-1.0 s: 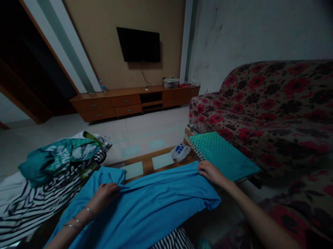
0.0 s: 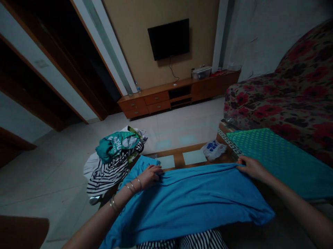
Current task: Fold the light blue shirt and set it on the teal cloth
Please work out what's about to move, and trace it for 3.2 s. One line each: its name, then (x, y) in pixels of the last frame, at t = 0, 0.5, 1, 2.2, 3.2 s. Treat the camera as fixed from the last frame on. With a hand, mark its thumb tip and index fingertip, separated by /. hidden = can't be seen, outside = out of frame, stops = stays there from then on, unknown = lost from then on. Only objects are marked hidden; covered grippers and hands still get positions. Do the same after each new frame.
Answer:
light blue shirt: (182, 199) (181, 202) (156, 197) outside (178, 179)
left hand: (156, 184)/(156, 184) (150, 182)/(147, 181) (111, 188)/(110, 184) outside/(1, 199) (141, 165)/(142, 166)
right hand: (237, 166)/(240, 166) (249, 167)/(246, 164) (290, 146)/(279, 138) unknown

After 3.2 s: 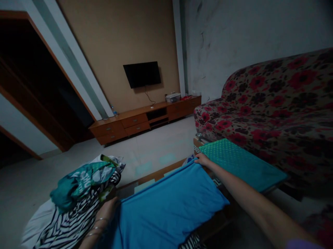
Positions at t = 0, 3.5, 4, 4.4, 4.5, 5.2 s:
light blue shirt: (161, 207) (153, 214) (148, 212) (152, 210) (155, 209) (174, 195)
right hand: (195, 162)/(195, 162) (214, 176)/(213, 178) (189, 160)/(188, 160) (199, 163)/(198, 164) (208, 171)/(209, 174) (222, 193)/(220, 191)

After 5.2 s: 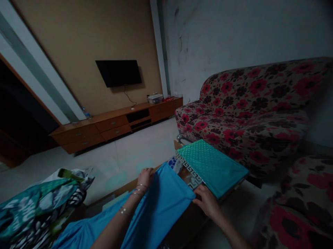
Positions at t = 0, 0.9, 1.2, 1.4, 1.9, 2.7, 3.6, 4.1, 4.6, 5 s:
light blue shirt: (146, 211) (159, 199) (167, 201) (161, 210) (161, 225) outside outside outside outside outside
left hand: (152, 174)/(153, 170) (170, 161)/(167, 162) (179, 161)/(177, 161) (181, 162)/(181, 161) (137, 231)/(142, 211) outside outside unknown
right hand: (195, 200)/(194, 197) (204, 187)/(199, 186) (212, 192)/(208, 191) (219, 199)/(215, 197) unknown

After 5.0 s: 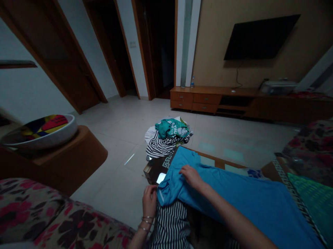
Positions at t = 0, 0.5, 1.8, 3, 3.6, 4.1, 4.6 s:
light blue shirt: (229, 197) (233, 202) (224, 194) (224, 191) stops
left hand: (156, 192)/(157, 188) (165, 192)/(168, 181) (163, 199)/(159, 203) (168, 173)/(168, 166) (170, 169)/(170, 171) (174, 183)/(177, 181) (159, 187)/(162, 189)
right hand: (184, 175)/(180, 174) (178, 182)/(178, 184) unknown

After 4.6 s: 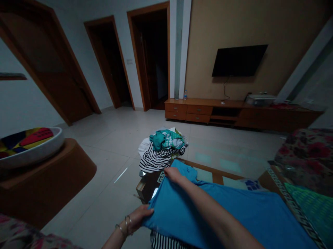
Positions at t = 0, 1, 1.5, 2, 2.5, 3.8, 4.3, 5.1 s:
light blue shirt: (226, 207) (227, 209) (227, 208) (227, 199) (227, 199) (226, 197) (226, 197) (231, 206)
left hand: (154, 210)/(158, 212) (176, 192)/(179, 186) (176, 187)/(177, 184) (179, 159)/(179, 156) (175, 159)/(177, 157) (176, 159)/(176, 159) (181, 155)/(179, 155) (177, 157)/(178, 152)
right hand: (167, 174)/(165, 175) (195, 167)/(193, 166) (197, 168)/(197, 168) (196, 169)/(199, 166) (197, 167)/(196, 163) (197, 169)/(194, 165) (198, 167)/(197, 166) (215, 166)/(210, 162)

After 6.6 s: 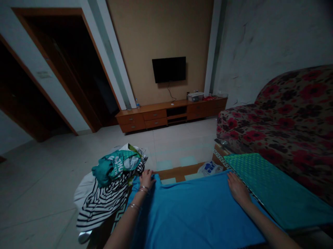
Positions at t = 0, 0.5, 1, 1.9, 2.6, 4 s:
light blue shirt: (190, 213) (191, 209) (192, 212) (196, 215) stops
left hand: (153, 180)/(153, 173) (153, 174)/(151, 173) (121, 224)/(115, 231) outside/(104, 248) (117, 245)/(113, 245) (111, 239)/(113, 243)
right hand: (229, 181)/(227, 175) (230, 179)/(228, 174) (231, 185)/(231, 177) (231, 206)/(228, 195) stops

